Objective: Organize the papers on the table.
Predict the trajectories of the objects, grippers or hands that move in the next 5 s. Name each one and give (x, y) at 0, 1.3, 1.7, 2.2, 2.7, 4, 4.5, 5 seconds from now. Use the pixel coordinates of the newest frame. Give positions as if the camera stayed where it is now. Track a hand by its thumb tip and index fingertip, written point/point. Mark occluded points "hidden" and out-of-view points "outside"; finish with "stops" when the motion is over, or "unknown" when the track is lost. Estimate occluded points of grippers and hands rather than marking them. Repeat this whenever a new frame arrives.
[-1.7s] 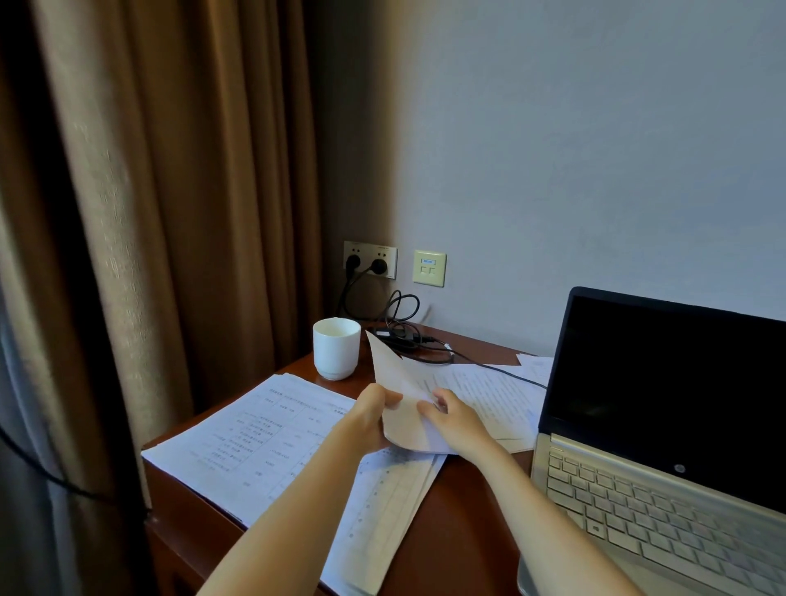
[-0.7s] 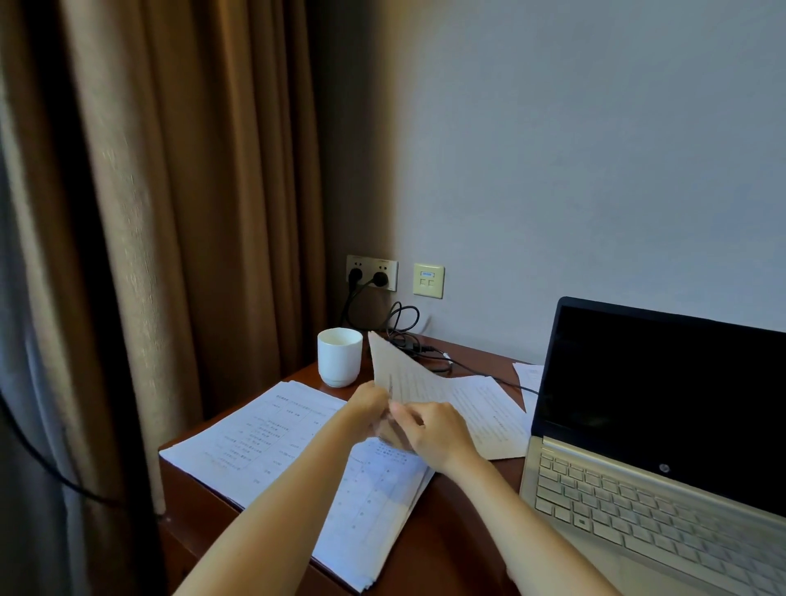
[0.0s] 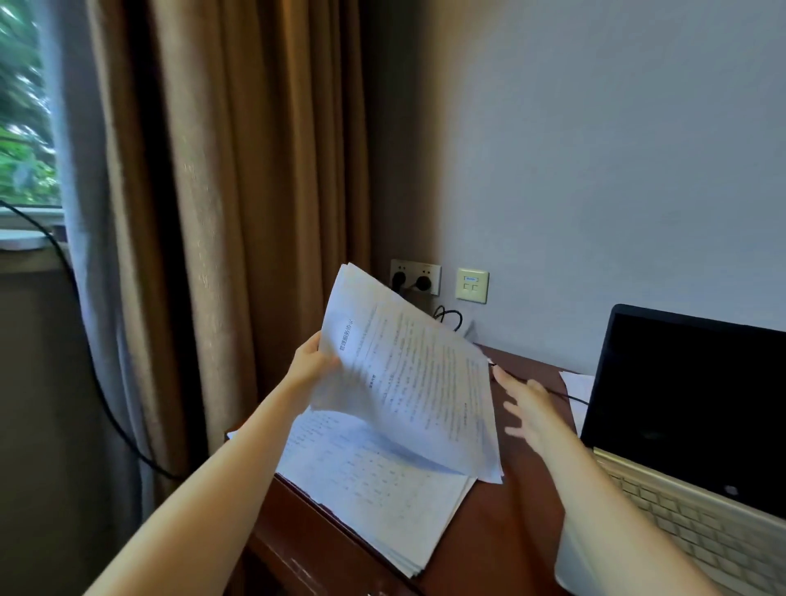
printed text sheets: (411, 375) (393, 426) (396, 377) (392, 369) (387, 374) (371, 449) (361, 451) (361, 451)
left hand: (332, 359)/(349, 348) (306, 386)/(311, 389) (292, 371)/(302, 368) (298, 335)/(292, 331) (289, 351)/(295, 360) (367, 450)/(368, 434) (379, 463)/(381, 439) (459, 459)/(461, 435)
right hand: (491, 370)/(528, 377) (468, 426)/(488, 410) (476, 397)/(471, 391) (470, 359)/(470, 351) (467, 374)/(456, 366) (453, 476)/(452, 465) (441, 472)/(465, 468) (510, 481)/(527, 446)

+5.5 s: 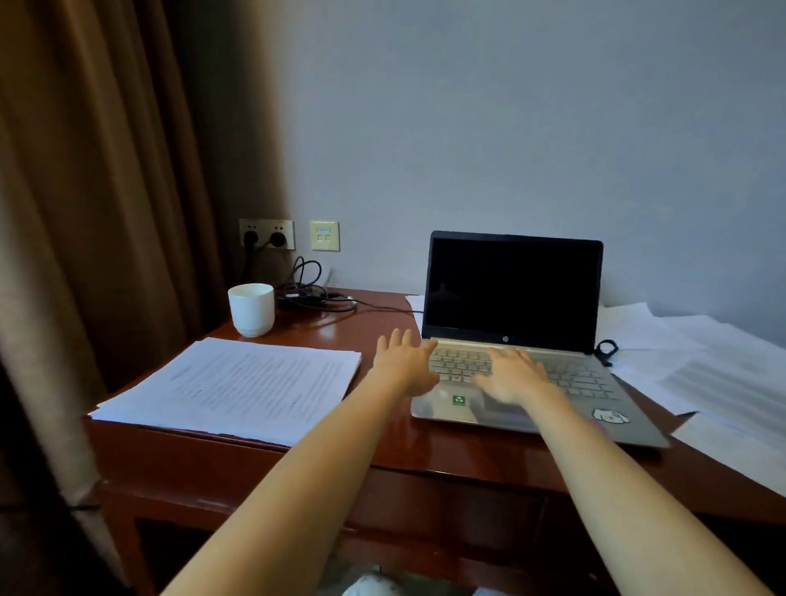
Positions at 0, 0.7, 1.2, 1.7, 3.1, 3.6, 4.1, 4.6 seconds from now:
bunch of sheets printed with gray tables: (734, 393) (734, 393) (734, 393) outside outside outside outside outside
left hand: (435, 372)/(433, 333) (601, 395)/(597, 359) (704, 431)/(696, 404) (745, 447)/(725, 421) (721, 441)/(713, 442) (756, 450)/(742, 458) outside outside
right hand: (469, 371)/(486, 344) (636, 407)/(651, 387) (746, 453)/(760, 441) (769, 451)/(765, 438) outside outside outside outside

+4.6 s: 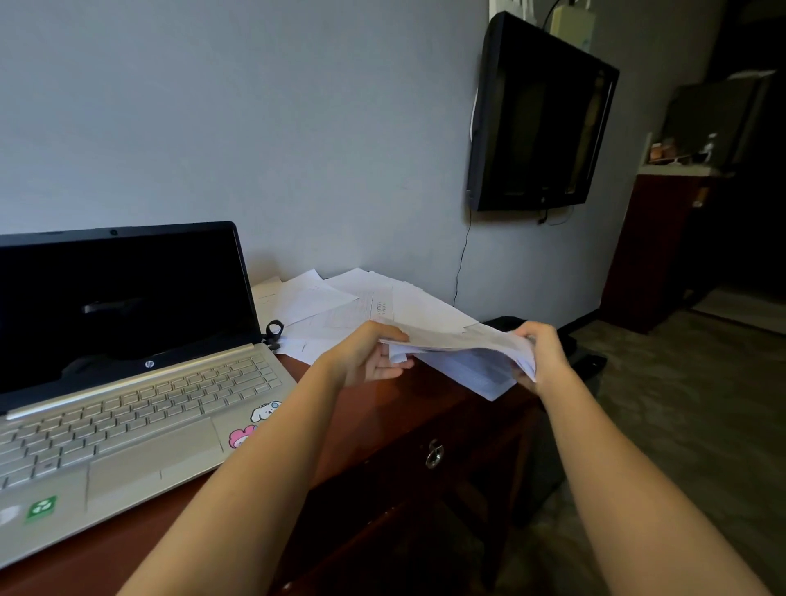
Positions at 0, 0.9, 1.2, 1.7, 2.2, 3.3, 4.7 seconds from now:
bunch of sheets printed with gray tables: (458, 347) (482, 359) (471, 374) (437, 289) (407, 279) (330, 258) outside
left hand: (404, 338)/(414, 338) (423, 378)/(430, 361) (426, 370)/(419, 370) (378, 316)/(382, 299) (355, 258)/(354, 252) (275, 263)/(274, 257) outside
right hand: (510, 337)/(504, 339) (544, 371)/(547, 370) (539, 381)/(539, 368) (494, 328)/(492, 311) (459, 281)/(459, 271) (419, 295)/(450, 292) (58, 345)/(61, 325)

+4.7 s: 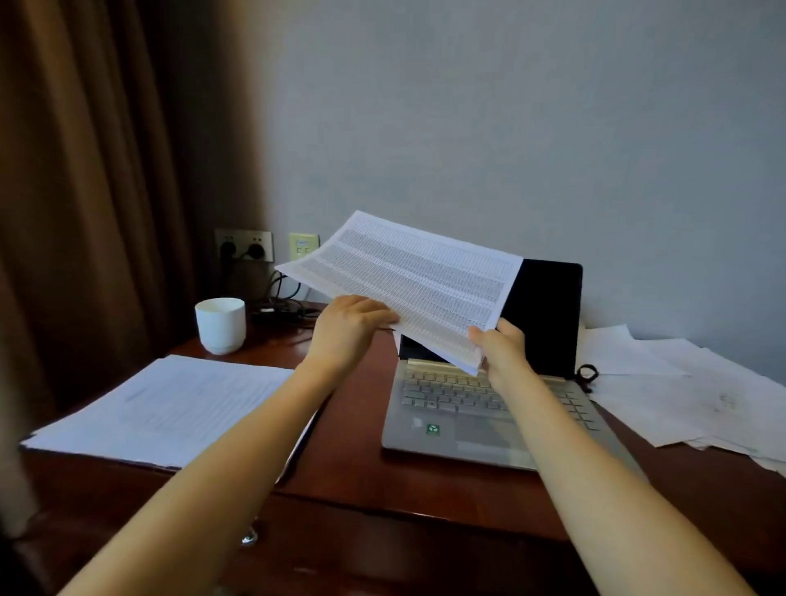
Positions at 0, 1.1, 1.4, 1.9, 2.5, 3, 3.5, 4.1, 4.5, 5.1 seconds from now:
bunch of sheets printed with gray tables: (411, 283) (222, 398) (211, 410) (205, 409) (205, 409) (205, 409) (205, 409) hidden hidden hidden
left hand: (380, 327)/(389, 329) (169, 453)/(189, 436) (152, 459)/(192, 439) (210, 405)/(242, 395) (387, 384)/(388, 353) (501, 394)/(502, 361) (625, 425)/(622, 394) (743, 504)/(734, 479) (753, 495)/(754, 476) (755, 492)/(763, 454)
right hand: (471, 331)/(471, 318) (290, 418)/(291, 410) (290, 422)/(316, 401) (313, 404)/(319, 396) (455, 390)/(468, 364) (548, 412)/(555, 388) (670, 459)/(683, 436) outside outside (760, 501)/(749, 479)

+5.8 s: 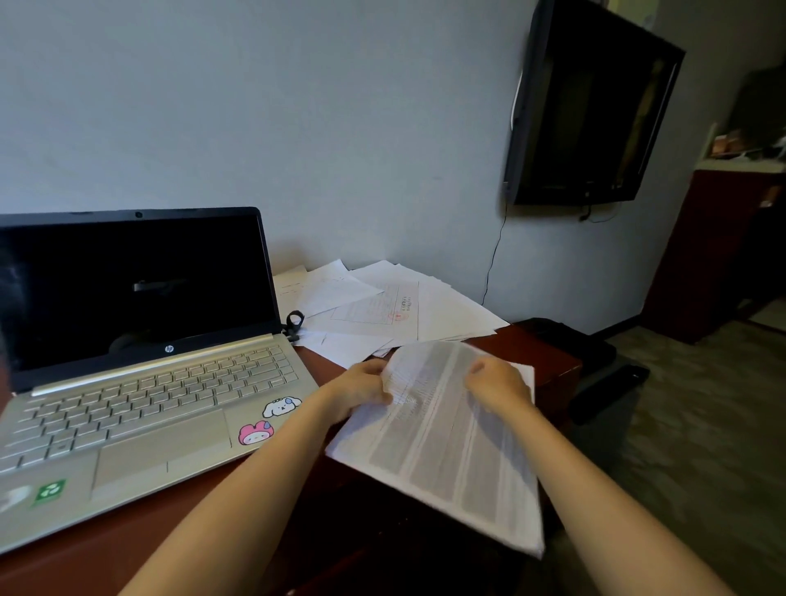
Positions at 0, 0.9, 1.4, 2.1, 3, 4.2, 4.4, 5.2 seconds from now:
sheet printed with gray table columns: (445, 433) (456, 354) (471, 343) (468, 334) (428, 377) (417, 274) (364, 252) (82, 278)
sheet with a red stamp: (368, 313) (369, 312) (375, 310) (390, 351) hidden hidden hidden hidden
left hand: (387, 403)/(401, 379) (384, 339)/(383, 341) (389, 342)/(381, 329) (395, 394)/(420, 387) (375, 359)/(357, 356) (350, 290)/(358, 280) (308, 279)/(310, 265) outside
right hand: (472, 375)/(470, 382) (506, 366)/(500, 366) (513, 362)/(512, 362) (503, 358)/(506, 365) (481, 372)/(503, 361) (474, 311)/(469, 312) (442, 315)/(449, 310) (186, 328)/(177, 322)

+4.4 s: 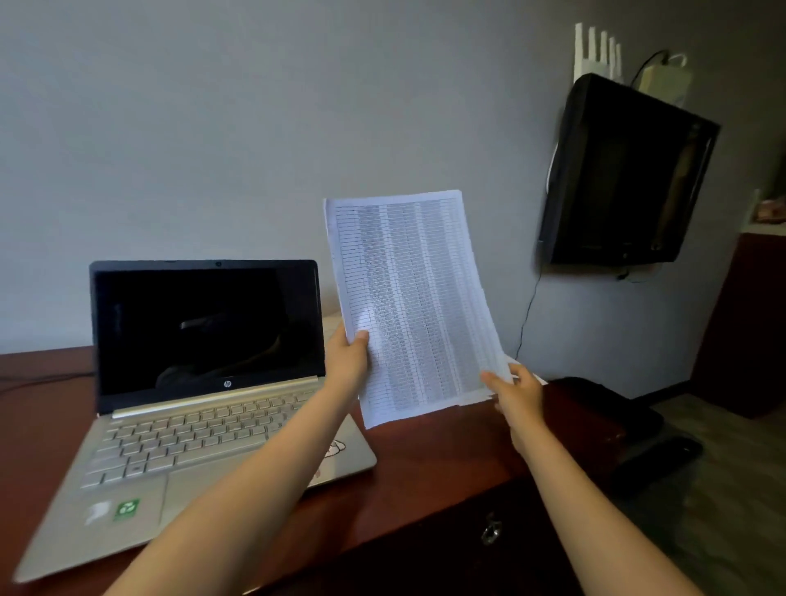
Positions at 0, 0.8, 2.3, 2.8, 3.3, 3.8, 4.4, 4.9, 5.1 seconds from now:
sheet printed with gray table columns: (411, 307) (178, 318) outside outside outside outside outside hidden hidden
left hand: (361, 330)/(362, 317) (80, 387)/(72, 360) outside outside (6, 446)/(25, 428) (240, 397)/(247, 380) (384, 418)/(385, 406) (417, 416)/(398, 401) (418, 414)/(396, 395)
right hand: (483, 371)/(489, 367) (254, 368)/(248, 362) outside outside (163, 407)/(148, 425) (333, 379)/(326, 393) (426, 430)/(429, 430) (438, 412)/(441, 399) (434, 410)/(437, 397)

